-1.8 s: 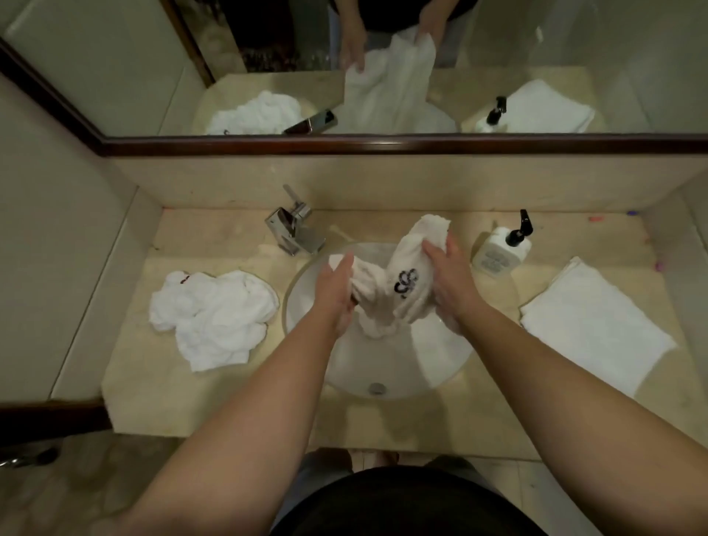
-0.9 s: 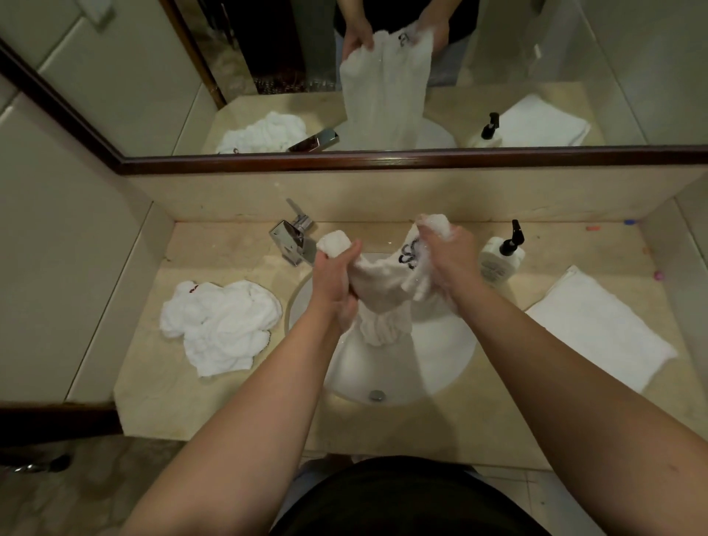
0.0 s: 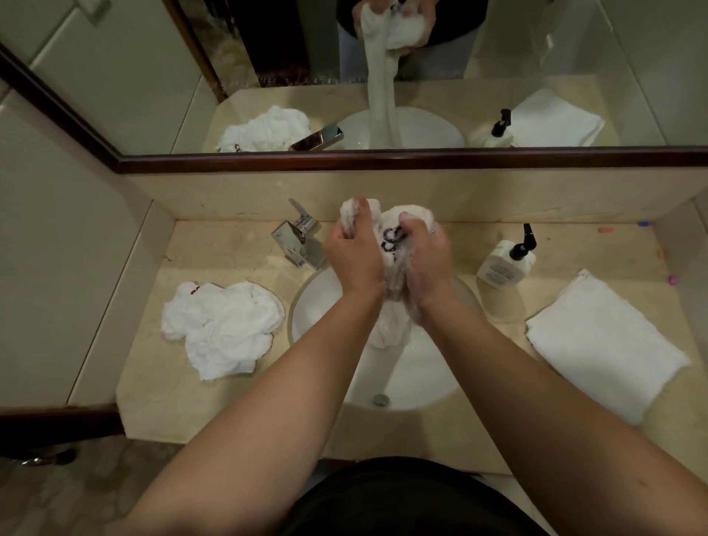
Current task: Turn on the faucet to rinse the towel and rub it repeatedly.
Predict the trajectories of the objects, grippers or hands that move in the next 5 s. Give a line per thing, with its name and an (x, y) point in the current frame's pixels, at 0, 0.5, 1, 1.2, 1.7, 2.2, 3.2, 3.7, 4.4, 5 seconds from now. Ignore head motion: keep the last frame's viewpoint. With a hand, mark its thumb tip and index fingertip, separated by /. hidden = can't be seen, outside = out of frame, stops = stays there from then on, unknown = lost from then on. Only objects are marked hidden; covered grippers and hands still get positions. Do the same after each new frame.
white towel with dark flower emblem: (391, 256) (393, 262) (390, 261) (401, 258) (396, 255) (382, 268) (348, 292) (322, 283) (300, 292) (293, 311)
left hand: (362, 198)/(375, 217) (349, 207)/(366, 213) (346, 203)/(363, 212) (376, 209)/(387, 217) (371, 203)/(397, 237) (368, 208)/(385, 240) (316, 214)/(330, 221) (311, 218)/(344, 247) (274, 220)/(303, 249) (271, 265)/(273, 272)
right hand: (398, 213)/(394, 219) (414, 217)/(417, 216) (411, 220)/(390, 231) (428, 203)/(412, 210) (407, 194)/(399, 227) (392, 209)/(374, 227) (382, 235)/(375, 261) (332, 219)/(316, 256) (311, 229)/(307, 270) (299, 240)/(280, 273)

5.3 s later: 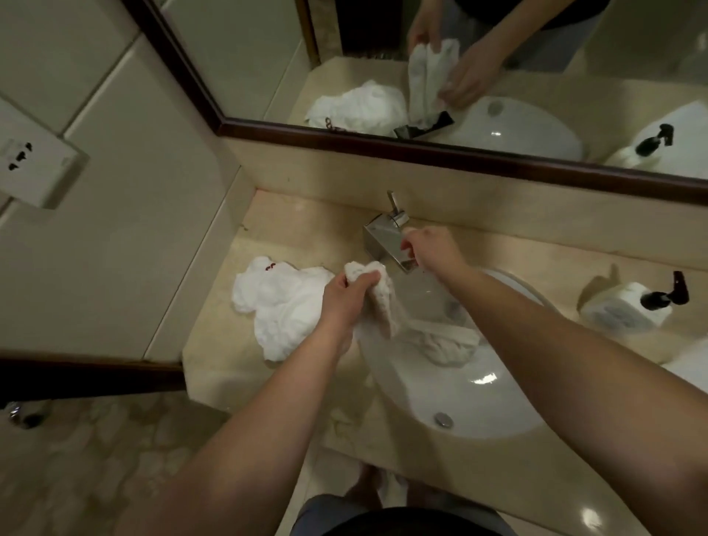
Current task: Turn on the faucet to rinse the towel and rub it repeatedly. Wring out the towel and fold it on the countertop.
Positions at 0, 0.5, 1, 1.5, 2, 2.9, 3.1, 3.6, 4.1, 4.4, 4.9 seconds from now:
white towel with dark flower emblem: (396, 318) (399, 301) (401, 298) (415, 308) (420, 321) (467, 341) (477, 327) (491, 307) (472, 315) (445, 320) (439, 323)
left hand: (383, 272)/(379, 274) (391, 265)/(384, 269) (396, 273)/(392, 274) (404, 285)/(416, 274) (427, 292)/(434, 273) (512, 278)/(485, 287) (514, 233)/(501, 263) (499, 215)/(487, 247) (448, 276)/(451, 295) (422, 285)/(428, 295) (435, 302)/(431, 300)
right hand: (406, 230)/(401, 250) (390, 205)/(400, 222) (398, 201)/(409, 218) (429, 239)/(420, 269) (471, 265)/(456, 275) (546, 260)/(514, 273) (559, 249)/(524, 269) (568, 254)/(564, 267) (511, 287)/(511, 299) (472, 301)/(469, 308) (457, 307)/(466, 306)

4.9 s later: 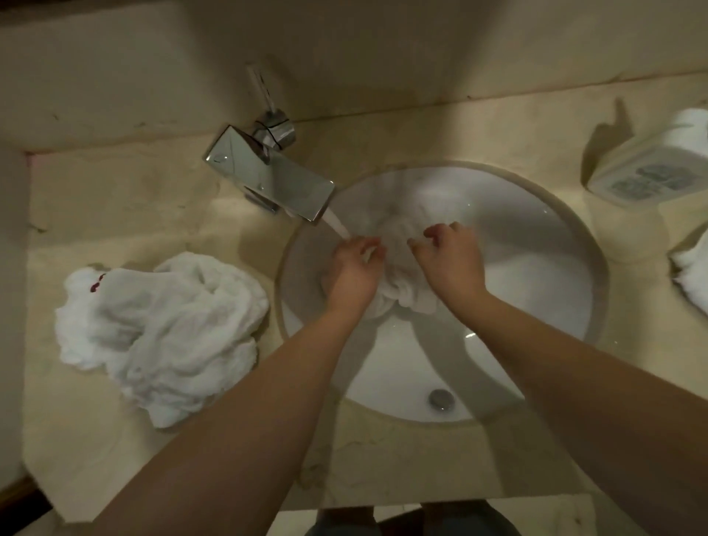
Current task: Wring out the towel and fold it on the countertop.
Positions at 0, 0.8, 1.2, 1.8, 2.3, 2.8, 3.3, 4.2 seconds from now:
white towel with dark flower emblem: (396, 271) (401, 262) (397, 268) (391, 240) (394, 250) (375, 235) (366, 262) (377, 258)
left hand: (382, 243)/(376, 241) (382, 219)/(383, 223) (396, 241)/(387, 225) (401, 220)/(377, 225) (374, 214)/(380, 225) (353, 192)/(350, 210) (351, 237)/(355, 232) (350, 225)/(361, 240)
right hand: (415, 239)/(426, 232) (429, 220)/(419, 230) (405, 243)/(403, 222) (403, 215)/(408, 217) (413, 219)/(403, 227) (399, 210)/(385, 210) (371, 231)/(369, 217) (357, 215)/(373, 220)

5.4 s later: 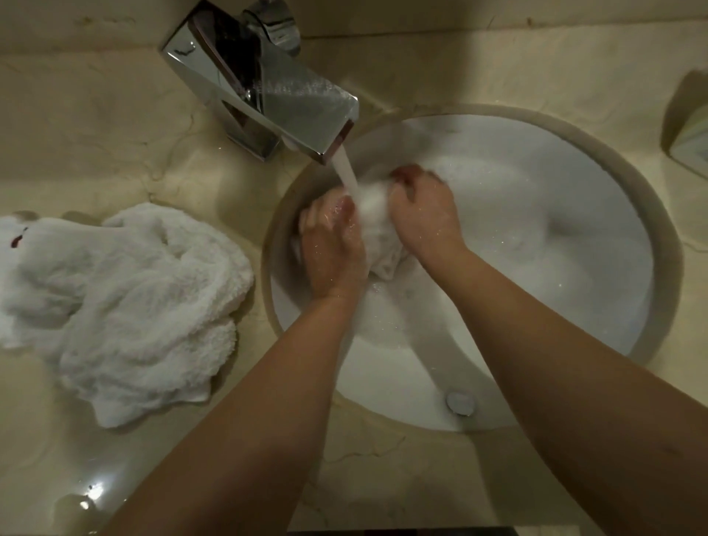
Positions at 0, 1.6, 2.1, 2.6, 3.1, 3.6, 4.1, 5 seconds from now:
white towel with dark flower emblem: (376, 230) (376, 221) (370, 225) (377, 231) (372, 238) (385, 227) (380, 225) (371, 212)
left hand: (342, 201)/(343, 197) (368, 207)/(335, 208) (355, 189)/(346, 201) (355, 191)/(357, 204) (351, 201)/(360, 201) (376, 202)/(375, 213) (379, 192)/(378, 207) (354, 169)/(350, 206)
right hand: (399, 183)/(385, 178) (383, 191)/(396, 193) (387, 188)/(379, 194) (394, 199)/(382, 191) (372, 184)/(365, 207) (378, 200)/(381, 202) (391, 189)/(385, 198) (396, 184)/(386, 168)

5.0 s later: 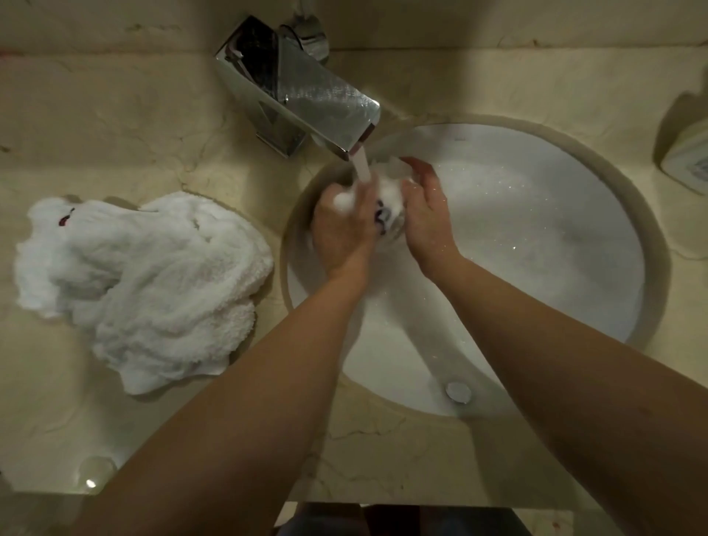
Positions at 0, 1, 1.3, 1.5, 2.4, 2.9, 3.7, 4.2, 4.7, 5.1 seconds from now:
white towel with dark flower emblem: (383, 210) (387, 214) (387, 212) (389, 209) (387, 210) (391, 223) (387, 212) (392, 219) (376, 214) (389, 208)
left hand: (370, 169)/(364, 204) (379, 202)/(374, 209) (392, 203)/(373, 201) (388, 194)/(372, 197) (377, 183)/(358, 198) (369, 192)/(374, 206) (368, 193)/(369, 202) (377, 190)/(363, 201) (389, 196)/(341, 225) (382, 186)/(349, 196)
right hand: (407, 185)/(398, 170) (379, 188)/(387, 192) (415, 182)/(402, 200) (414, 191)/(398, 201) (405, 182)/(401, 184) (406, 191)/(397, 178) (385, 188)/(389, 191) (392, 181)/(391, 196) (404, 192)/(398, 191) (410, 183)/(409, 187)

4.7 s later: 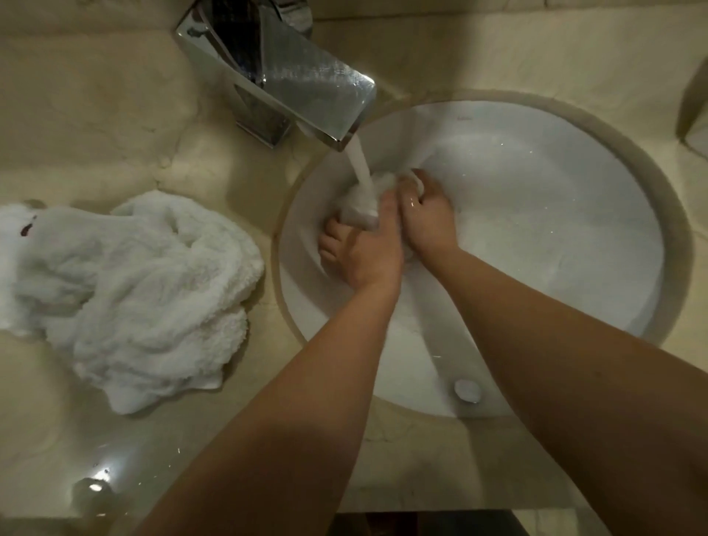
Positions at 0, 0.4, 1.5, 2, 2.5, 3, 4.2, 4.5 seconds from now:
white towel with dark flower emblem: (374, 204) (388, 199) (386, 203) (387, 197) (389, 192) (376, 196) (393, 198) (397, 204)
left hand: (387, 186)/(337, 217) (380, 175)/(344, 187) (376, 186)/(383, 191) unknown
right hand: (404, 180)/(396, 179) (410, 170)/(408, 174) (374, 184)/(377, 182) unknown

